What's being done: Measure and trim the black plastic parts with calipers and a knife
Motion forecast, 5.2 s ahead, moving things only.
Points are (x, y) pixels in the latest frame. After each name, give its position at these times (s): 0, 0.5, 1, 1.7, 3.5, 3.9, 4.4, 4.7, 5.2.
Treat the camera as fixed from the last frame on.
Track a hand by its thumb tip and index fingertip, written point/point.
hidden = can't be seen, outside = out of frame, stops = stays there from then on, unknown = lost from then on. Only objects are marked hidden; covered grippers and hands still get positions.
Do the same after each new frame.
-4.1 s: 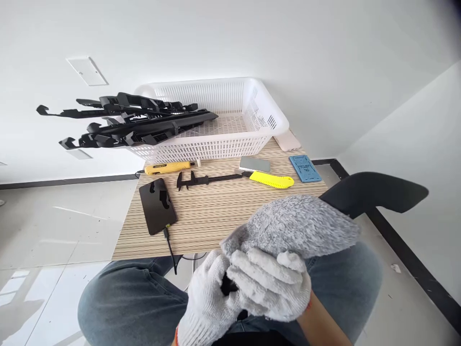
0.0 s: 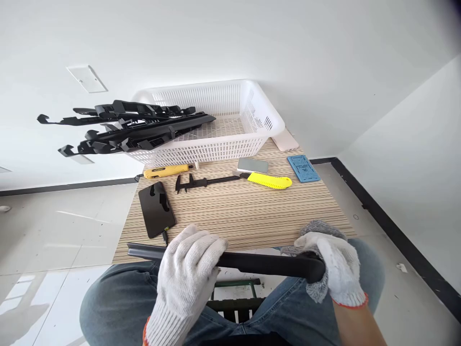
long black plastic trim part: (241, 261) (232, 259) (231, 266) (209, 243) (232, 259) (240, 266) (246, 272) (241, 273) (238, 271)
grey fluffy cloth: (317, 252) (304, 252) (290, 266) (252, 285) (234, 218) (241, 205) (257, 217) (267, 225) (283, 238)
left hand: (203, 250)/(224, 243) (193, 241)/(217, 238) (206, 243)/(226, 243) (197, 243)/(200, 229) (227, 265)/(238, 269) (239, 279)/(239, 301) (242, 288)/(240, 307) (231, 287)/(228, 303) (234, 280)/(228, 303)
right hand: (313, 243)/(299, 253) (298, 247)/(288, 261) (284, 255)/(256, 244) (245, 280)/(234, 279) (209, 259)/(226, 213) (247, 205)/(243, 201) (260, 187)/(270, 209) unknown

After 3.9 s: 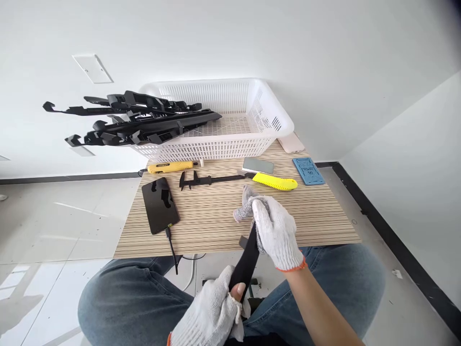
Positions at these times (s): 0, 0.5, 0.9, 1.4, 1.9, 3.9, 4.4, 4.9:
long black plastic trim part: (245, 266) (251, 272) (245, 273) (242, 271) (249, 274) (230, 261) (234, 260) (238, 260)
grey fluffy cloth: (247, 205) (264, 217) (274, 226) (290, 240) (288, 241) hidden hidden (291, 242)
left hand: (244, 279)/(242, 301) (247, 289)/(243, 307) (235, 287)/(230, 303) (239, 280)/(231, 302) (243, 284)/(238, 297) (216, 258)/(222, 255) (218, 258)/(226, 256) (223, 259)/(233, 257)
right hand: (254, 205)/(249, 200) (268, 187)/(276, 210) unknown

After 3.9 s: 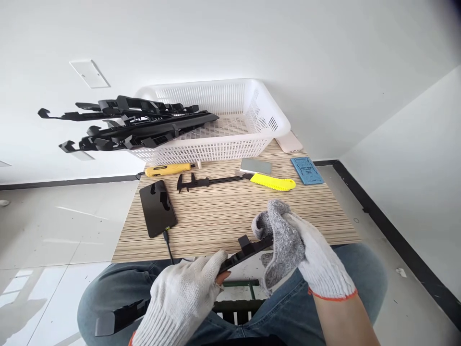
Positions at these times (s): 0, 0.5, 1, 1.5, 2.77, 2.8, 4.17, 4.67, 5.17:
long black plastic trim part: (228, 264) (232, 263) (236, 263) (235, 262) (232, 239) (230, 239) (97, 252) (111, 256) (173, 252)
grey fluffy cloth: hidden hidden (289, 244) (263, 247) hidden hidden (204, 296) (241, 282) (273, 270)
left hand: (213, 261)/(220, 258) (216, 262)/(224, 259) (220, 263)/(230, 260) (225, 263)/(236, 262) (219, 256)/(215, 280) (217, 255)/(214, 280) (85, 267)/(144, 275) (86, 247)/(122, 253) (118, 245)/(155, 218)

